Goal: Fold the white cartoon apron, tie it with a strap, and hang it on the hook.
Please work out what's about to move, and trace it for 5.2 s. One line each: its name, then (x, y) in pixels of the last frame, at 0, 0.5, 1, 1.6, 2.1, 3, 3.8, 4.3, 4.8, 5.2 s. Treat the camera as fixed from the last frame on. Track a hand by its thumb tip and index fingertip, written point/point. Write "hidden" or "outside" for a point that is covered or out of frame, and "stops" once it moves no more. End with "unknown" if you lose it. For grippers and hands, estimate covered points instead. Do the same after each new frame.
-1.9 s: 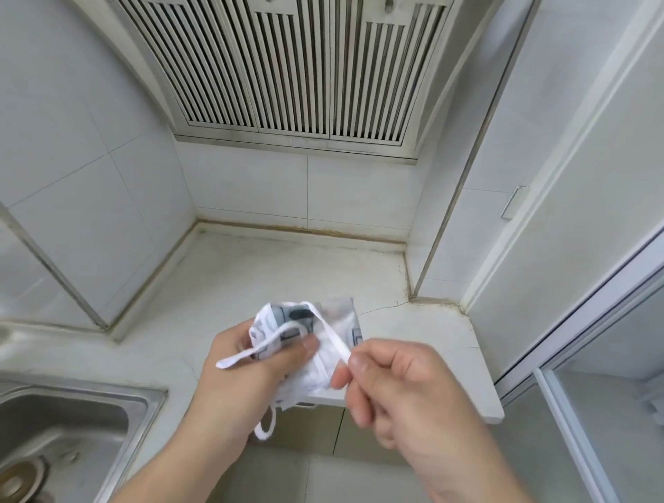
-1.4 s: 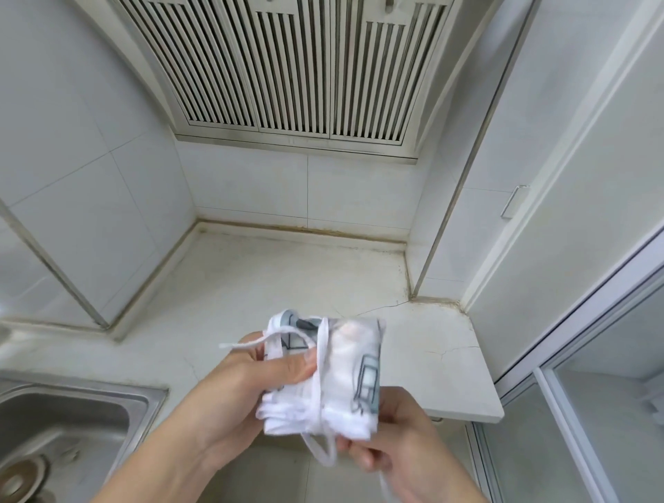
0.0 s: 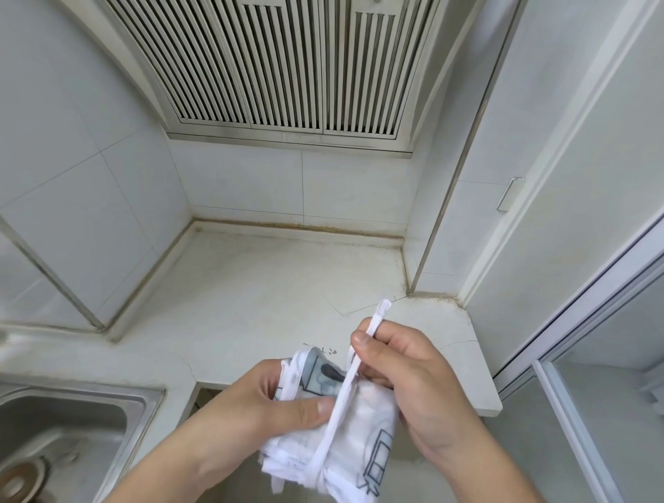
white cartoon apron: (332, 425) (340, 408) (334, 422) (333, 448) (351, 441) (338, 427) (338, 394) (344, 395) (331, 361) (342, 371)
left hand: (340, 405)/(350, 396) (325, 369)/(305, 317) (333, 356)/(341, 362) (355, 387)/(371, 387) (362, 365)/(352, 397) (337, 340)/(326, 376) (327, 364)/(325, 377) (336, 369)/(335, 377) (330, 355)/(322, 356) (350, 363)/(340, 367)
right hand: (347, 340)/(360, 369) (360, 326)/(372, 360) (354, 349)/(340, 367) (332, 351)/(344, 365) (346, 326)/(364, 332) (341, 361)/(333, 349) (351, 357)/(343, 371) (351, 358)/(337, 380) (345, 353)/(338, 376) (347, 343)/(336, 370)

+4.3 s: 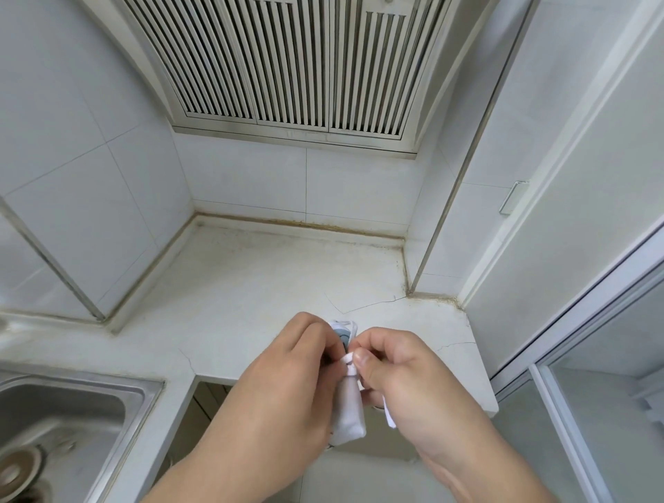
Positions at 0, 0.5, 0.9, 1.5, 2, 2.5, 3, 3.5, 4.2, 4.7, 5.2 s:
white cartoon apron: (348, 389) (336, 354) (346, 365) (350, 376) (345, 386) (350, 379) (350, 377) (352, 351) (367, 365) (363, 383) (330, 416)
left hand: (340, 362)/(339, 370) (334, 349)/(328, 349) (355, 357)/(344, 361) (342, 360)/(333, 372) (328, 363)/(337, 378) (343, 373)/(339, 385) (326, 361)/(318, 372) (295, 311)/(279, 341) (287, 339)/(271, 375) (322, 369)/(319, 401) (340, 335)/(336, 372)
right hand: (355, 353)/(341, 374) (349, 348)/(342, 370) (352, 338)/(340, 364) (362, 339)/(365, 356) (363, 346)/(365, 365) (365, 345)/(365, 362) (365, 331)/(370, 354) (386, 320)/(384, 345) (412, 325)/(406, 348) (395, 336)/(395, 356) (345, 360)/(354, 372)

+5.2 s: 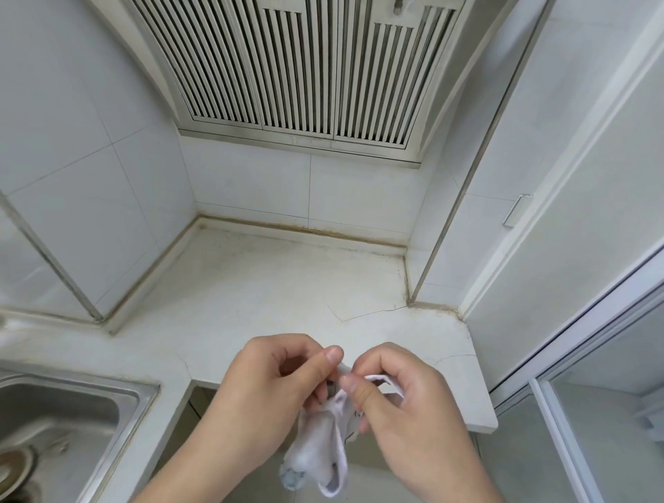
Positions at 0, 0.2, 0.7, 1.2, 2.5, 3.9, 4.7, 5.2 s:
white cartoon apron: (326, 434) (334, 450) (339, 463) (347, 465) (352, 370) (321, 413) (333, 400) (345, 386)
left hand: (338, 349)/(333, 387) (335, 380)/(334, 409) (338, 379)/(343, 417) (327, 384)/(337, 403) (342, 394)/(354, 370) (335, 409)/(303, 403) (345, 401)/(338, 407) (323, 390)/(331, 397)
right hand: (343, 375)/(351, 387) (334, 390)/(348, 400) (348, 383)/(337, 370) (361, 396)/(358, 402) (356, 384)/(366, 394) (353, 382)/(333, 406) (345, 386)/(332, 399) (344, 389)/(350, 394)

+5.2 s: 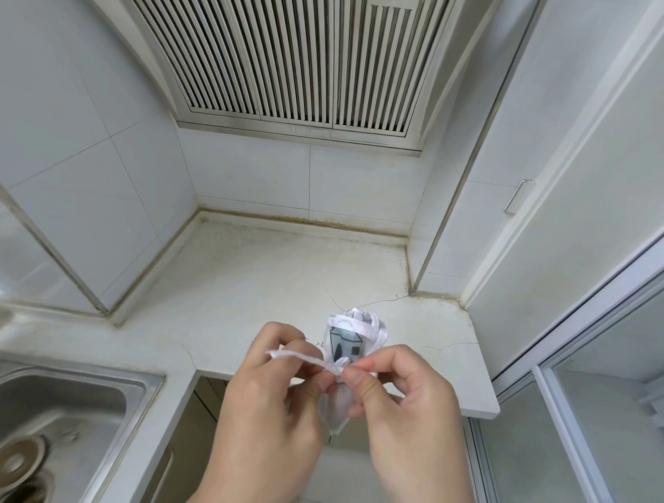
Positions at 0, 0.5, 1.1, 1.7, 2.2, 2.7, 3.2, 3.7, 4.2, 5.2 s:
white cartoon apron: (344, 368) (359, 370) (301, 377) (150, 442) outside hidden hidden hidden hidden hidden
left hand: (323, 373)/(330, 379) (310, 373)/(316, 382) (297, 370)/(300, 357) (69, 439)/(94, 356) unknown
right hand: (344, 372)/(349, 376) (386, 362)/(396, 364) (289, 459)/(307, 441) (46, 352)/outside unknown

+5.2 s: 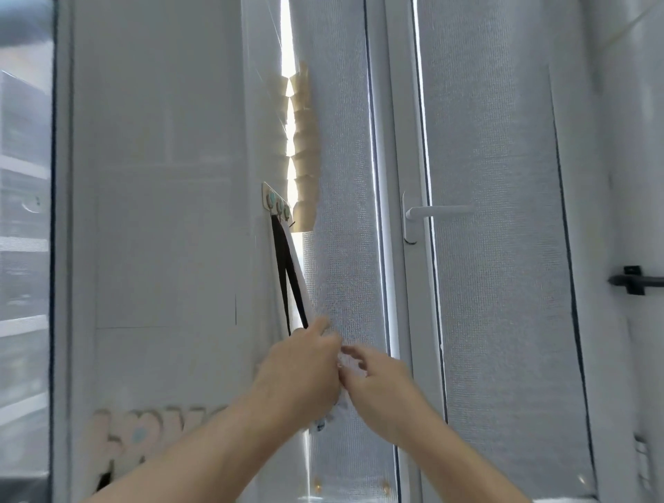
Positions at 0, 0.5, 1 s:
white cartoon apron: (332, 399) (294, 393) (331, 372)

